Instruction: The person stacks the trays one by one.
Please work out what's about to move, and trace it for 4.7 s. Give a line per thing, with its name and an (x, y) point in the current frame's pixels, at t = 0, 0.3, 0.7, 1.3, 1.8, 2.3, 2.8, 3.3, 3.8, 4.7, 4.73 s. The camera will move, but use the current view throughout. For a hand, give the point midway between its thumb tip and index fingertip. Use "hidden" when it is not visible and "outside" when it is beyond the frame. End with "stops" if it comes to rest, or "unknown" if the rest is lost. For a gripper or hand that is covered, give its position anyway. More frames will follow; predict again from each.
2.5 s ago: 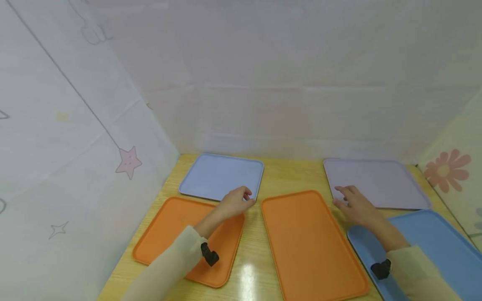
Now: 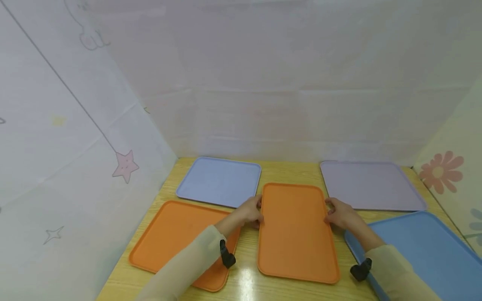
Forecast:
orange tray: (185, 239) (185, 239) (185, 239) (185, 239) (185, 239) (185, 239) (185, 239) (185, 239) (189, 244) (194, 244) (195, 244)
left hand: (256, 208) (256, 206) (256, 206) (255, 205) (241, 201) (210, 197) (184, 202) (160, 205) (155, 209) (153, 217) (153, 216)

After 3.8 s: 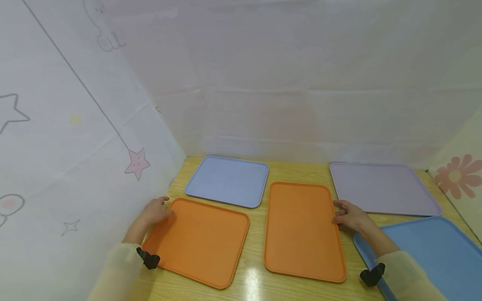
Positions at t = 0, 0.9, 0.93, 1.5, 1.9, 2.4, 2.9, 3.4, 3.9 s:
orange tray: (197, 241) (201, 240) (202, 240) (206, 229) (219, 213) (248, 202) (277, 207) (289, 210) (295, 213)
left hand: (164, 206) (162, 214) (163, 213) (166, 202) (173, 192) (199, 186) (224, 187) (236, 190) (242, 194)
right hand: (327, 212) (327, 212) (327, 212) (327, 212) (330, 208) (330, 205) (330, 202) (333, 205) (336, 204)

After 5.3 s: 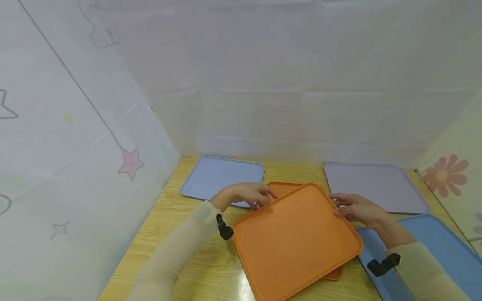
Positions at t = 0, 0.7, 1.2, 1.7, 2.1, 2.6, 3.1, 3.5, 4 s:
orange tray: (296, 240) (299, 238) (299, 230) (293, 207) (295, 204) (298, 209) (299, 213) (299, 217) (300, 223)
left hand: (269, 201) (269, 203) (264, 200) (253, 191) (253, 192) (256, 196) (259, 200) (259, 204) (260, 211)
right hand: (323, 203) (323, 197) (339, 180) (338, 188) (329, 193) (328, 194) (327, 198) (326, 202) (324, 207)

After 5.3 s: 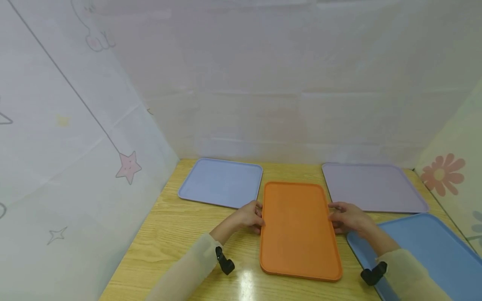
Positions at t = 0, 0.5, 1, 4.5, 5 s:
left hand: (258, 217) (258, 217) (258, 216) (259, 216) (261, 205)
right hand: (323, 213) (348, 209) (384, 210) unknown

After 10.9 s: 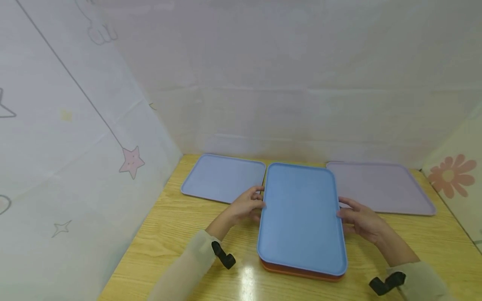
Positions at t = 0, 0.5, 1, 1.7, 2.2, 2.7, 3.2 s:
left hand: (260, 196) (261, 203) (261, 207) (260, 208) (253, 201) (229, 188) (207, 173)
right hand: (331, 205) (329, 211) (328, 215) stops

